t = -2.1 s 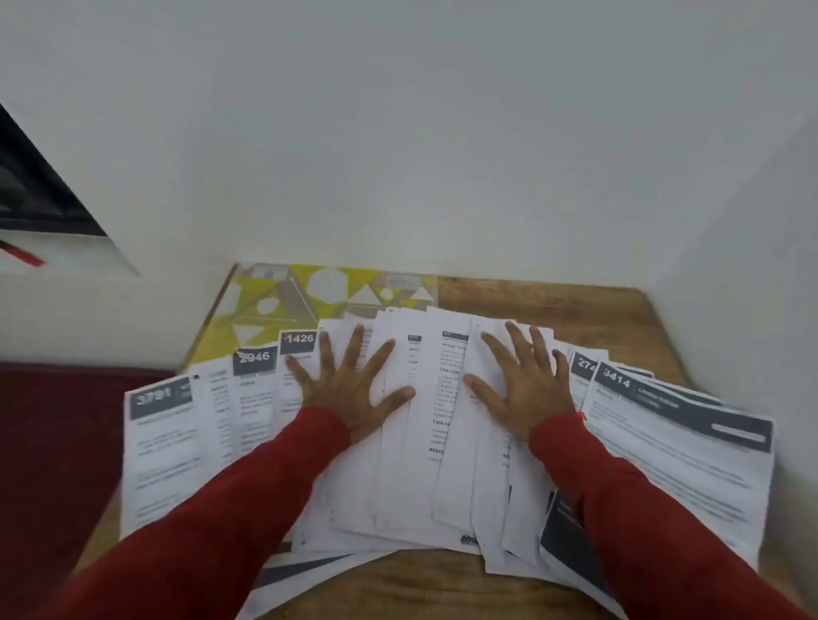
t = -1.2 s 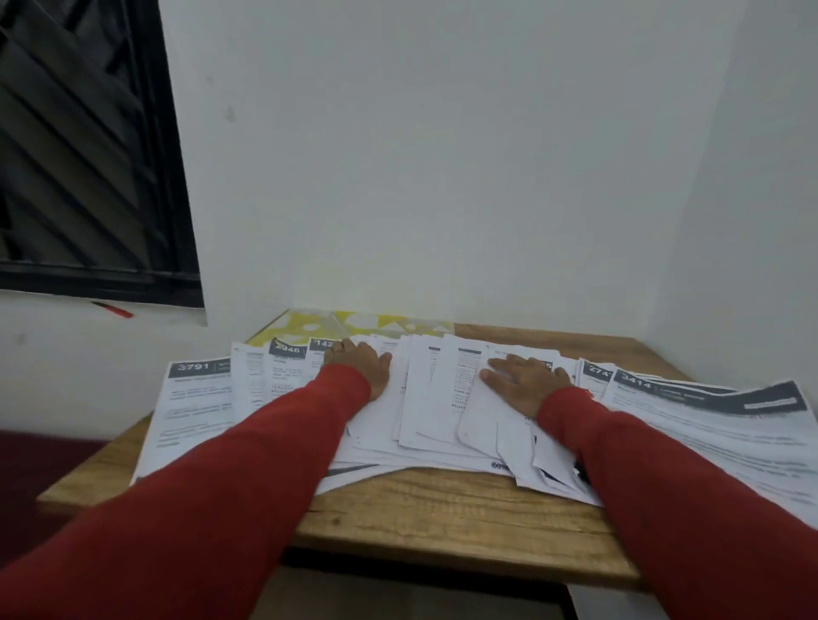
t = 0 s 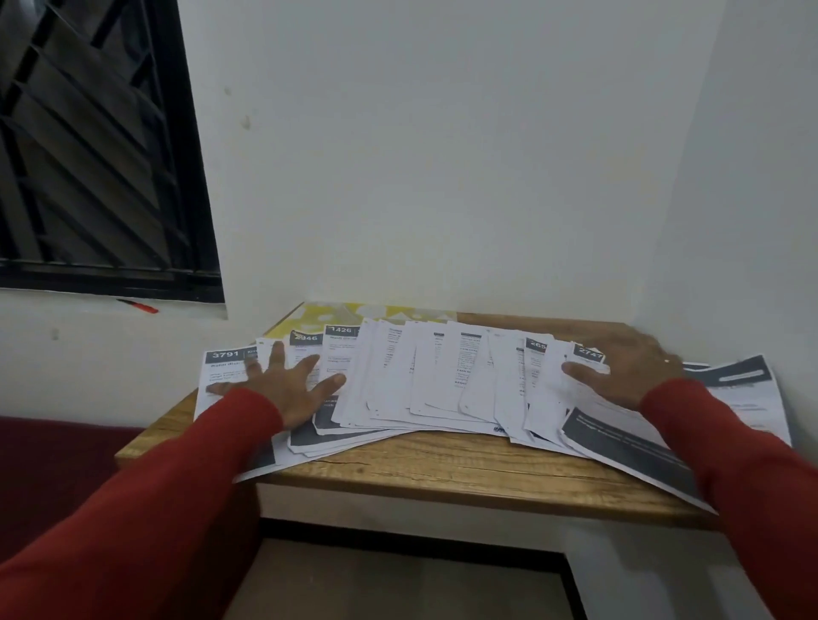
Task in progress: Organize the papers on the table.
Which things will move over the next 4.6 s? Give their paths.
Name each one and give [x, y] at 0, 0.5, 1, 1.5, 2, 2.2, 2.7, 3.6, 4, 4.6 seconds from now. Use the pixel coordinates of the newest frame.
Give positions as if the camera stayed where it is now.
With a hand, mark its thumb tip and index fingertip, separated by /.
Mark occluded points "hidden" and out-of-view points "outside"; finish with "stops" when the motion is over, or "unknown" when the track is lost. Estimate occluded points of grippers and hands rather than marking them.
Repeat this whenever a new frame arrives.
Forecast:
large stack of printed papers: [441, 381] [450, 382] [444, 384] [444, 390] [452, 393] [454, 397] [459, 355] [500, 293] [497, 299] [501, 303]
left hand: [341, 378]/[315, 358] [337, 367]/[296, 351] [382, 366]/[347, 352] [389, 370]/[345, 356] [422, 345]/[349, 330] [424, 348]/[369, 337] [416, 342]/[411, 320] [469, 220]/[440, 201] [466, 260]/[452, 250] [470, 278]/[469, 268]
right hand: [564, 363]/[583, 348] [575, 381]/[611, 364] [529, 378]/[569, 365] [500, 373]/[553, 363] [479, 370]/[532, 372] [466, 368]/[504, 359] [496, 337]/[506, 329] [570, 213]/[589, 198] [543, 262]/[561, 242] [551, 279]/[554, 253]

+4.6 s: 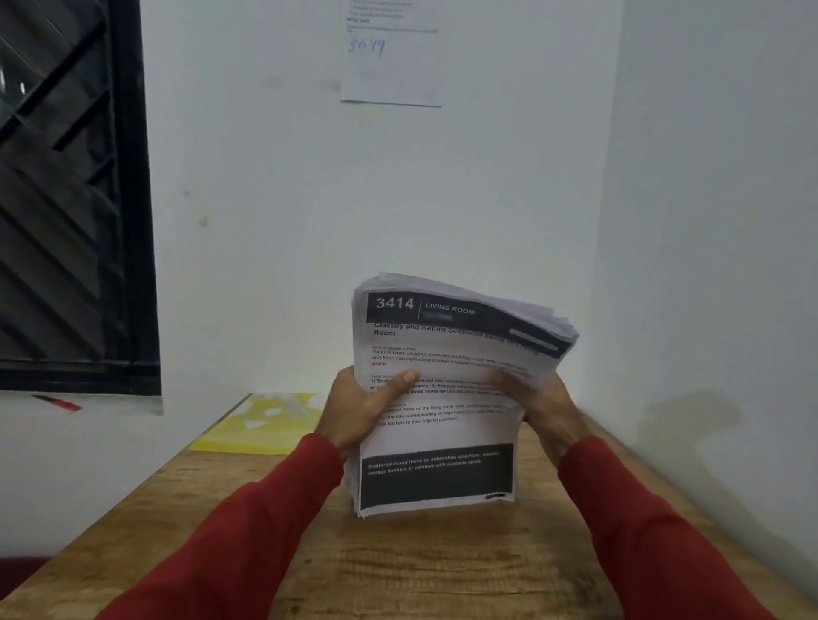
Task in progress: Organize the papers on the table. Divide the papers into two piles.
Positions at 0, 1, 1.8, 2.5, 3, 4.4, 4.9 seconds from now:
large stack of printed papers: [445, 399] [438, 379] [430, 402] [417, 384] [418, 383] [397, 407] [376, 409]
dark-banded sheets headed 3414: hidden hidden hidden hidden hidden [486, 374] [540, 446]
left hand: [414, 376]/[413, 365] [404, 381]/[405, 375] [405, 414]/[404, 400] [394, 411]/[390, 393] [392, 409]/[393, 393] [385, 408]/[387, 405] [344, 420]/[348, 416]
right hand: [488, 376]/[491, 349] [464, 400]/[465, 384] [462, 411]/[463, 395] [478, 392]/[461, 385] [483, 386]/[457, 386] [541, 400]/[537, 404] [582, 444]/[581, 440]

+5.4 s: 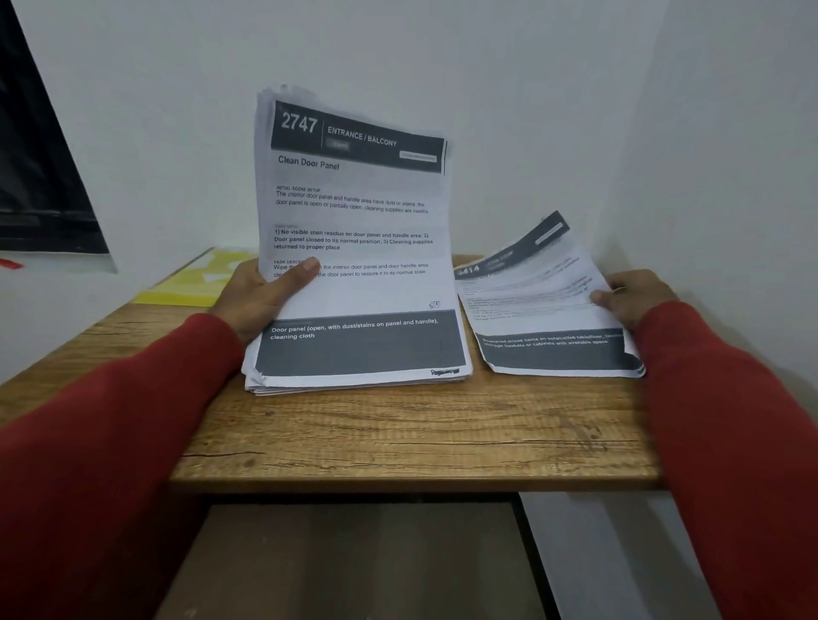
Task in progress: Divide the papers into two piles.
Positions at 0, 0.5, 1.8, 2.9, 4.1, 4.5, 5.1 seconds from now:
large stack of printed papers: [355, 249] [374, 275] [331, 270] [363, 262] [292, 262] [334, 277] [299, 273]
dark-banded sheets headed 3414: [547, 304] [474, 233] [445, 231] [603, 329] stops
white sheets with thin header bar: hidden hidden hidden [350, 255] [394, 237] [457, 183] [388, 256]
left hand: [313, 263]/[318, 258] [336, 275]/[341, 274] [337, 264]/[340, 270] [304, 248]/[306, 251] [301, 249]/[303, 248] [301, 253]/[303, 251] [306, 257]/[307, 258]
right hand: [595, 290]/[595, 284] [479, 274]/[477, 273] [501, 260]/[501, 261] [479, 246]/[492, 248] [467, 253]/[469, 250] [512, 242]/[510, 233] [466, 265]/[464, 256]

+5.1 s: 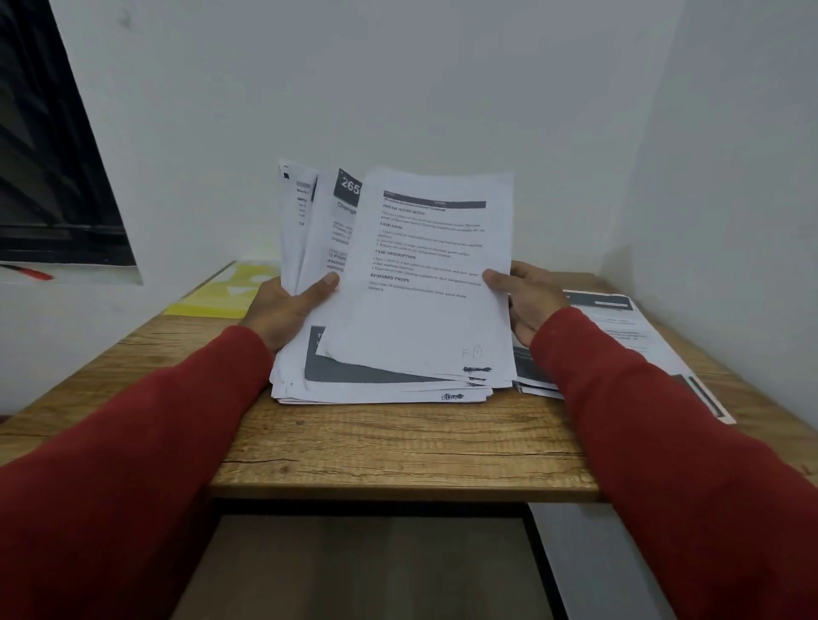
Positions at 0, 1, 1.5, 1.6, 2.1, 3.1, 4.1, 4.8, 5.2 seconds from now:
large stack of printed papers: [326, 288] [188, 237] [347, 242] [397, 252] [387, 238] [387, 265] [383, 275] [341, 272] [333, 268]
dark-banded sheets headed 3414: [620, 343] [620, 343] [620, 343] [620, 343] [620, 343] [605, 352] [541, 230] [458, 260] [457, 261]
white sheets with thin header bar: [422, 275] [436, 332] [414, 403] stops
left hand: [333, 273]/[333, 273] [145, 234]/[133, 256] [298, 237]/[290, 233] [341, 251]/[335, 245] [353, 261]/[350, 244] [359, 280]/[354, 271] [357, 284]/[351, 274] [349, 269]/[344, 270] [346, 267]/[342, 267]
right hand: [484, 280]/[482, 271] [459, 321]/[465, 301] [473, 245]/[454, 274] [488, 230]/[453, 257] [496, 227]/[458, 233] [623, 342]/[660, 329] [492, 262]/[491, 262] [488, 260]/[490, 253] [484, 260]/[490, 258]

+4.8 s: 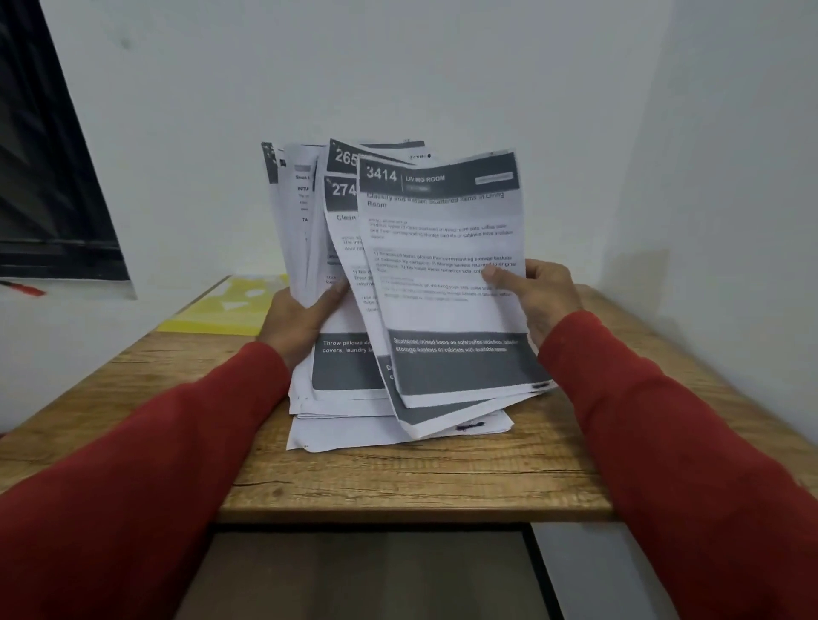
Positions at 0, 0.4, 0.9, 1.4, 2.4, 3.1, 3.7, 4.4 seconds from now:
large stack of printed papers: [335, 288] [327, 284] [379, 295] [385, 287] [361, 290] [325, 293] [358, 309] [386, 299]
dark-banded sheets headed 3414: [450, 281] [449, 284] [550, 289] [643, 374] stops
white sheets with thin header bar: hidden hidden [395, 301] [398, 297] [495, 238] [430, 285] [470, 256] [417, 289]
left hand: [344, 285]/[339, 286] [340, 283]/[336, 283] [343, 286]/[343, 285] [342, 279]/[341, 283] [323, 277]/[324, 275] [329, 285]/[330, 283] [332, 285]/[334, 283] [340, 295]/[343, 290]
right hand: [482, 275]/[484, 267] [478, 275]/[484, 272] [587, 277]/[596, 273] [614, 315]/[652, 291] [531, 255]/[531, 257] [482, 276]/[478, 280] [509, 268]/[505, 270] [463, 285]/[460, 285]

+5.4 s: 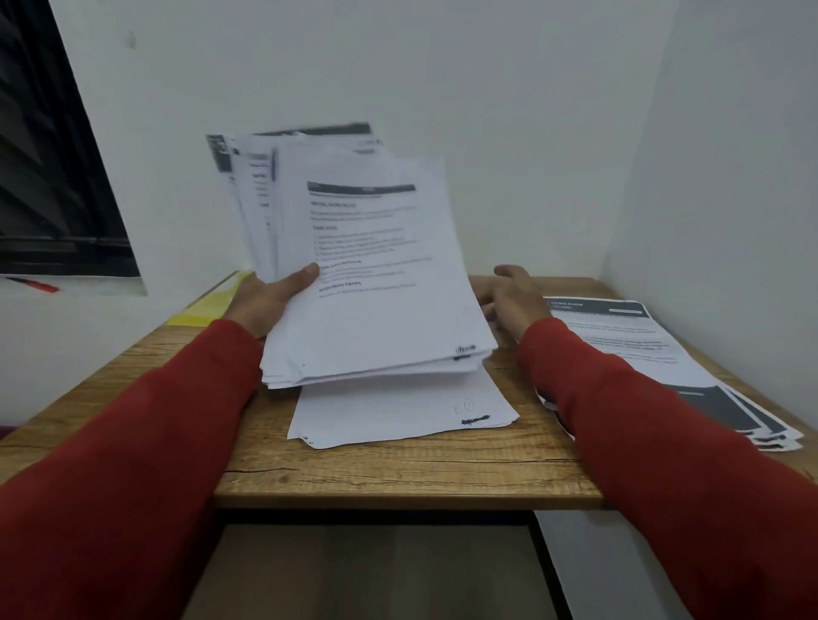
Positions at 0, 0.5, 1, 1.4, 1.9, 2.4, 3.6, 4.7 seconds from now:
large stack of printed papers: [358, 262] [329, 253] [329, 255] [322, 254] [306, 248] [324, 245] [290, 286] [187, 267]
white sheets with thin header bar: [403, 407] [418, 373] [494, 269] [460, 328] [493, 295] [432, 379] [421, 290] [442, 362]
left hand: [317, 268]/[313, 266] [288, 262]/[283, 269] [285, 262]/[287, 268] [282, 266]/[292, 271] [272, 262]/[291, 265] [273, 246]/[251, 259] [292, 282]/[285, 276] [125, 267]/[119, 267]
right hand: [485, 274]/[488, 271] [453, 324]/[480, 284] [522, 270]/[530, 264] [499, 272]/[498, 279] [496, 289]/[504, 285] [453, 324]/[469, 290] [468, 291]/[471, 280] [479, 336]/[482, 327]

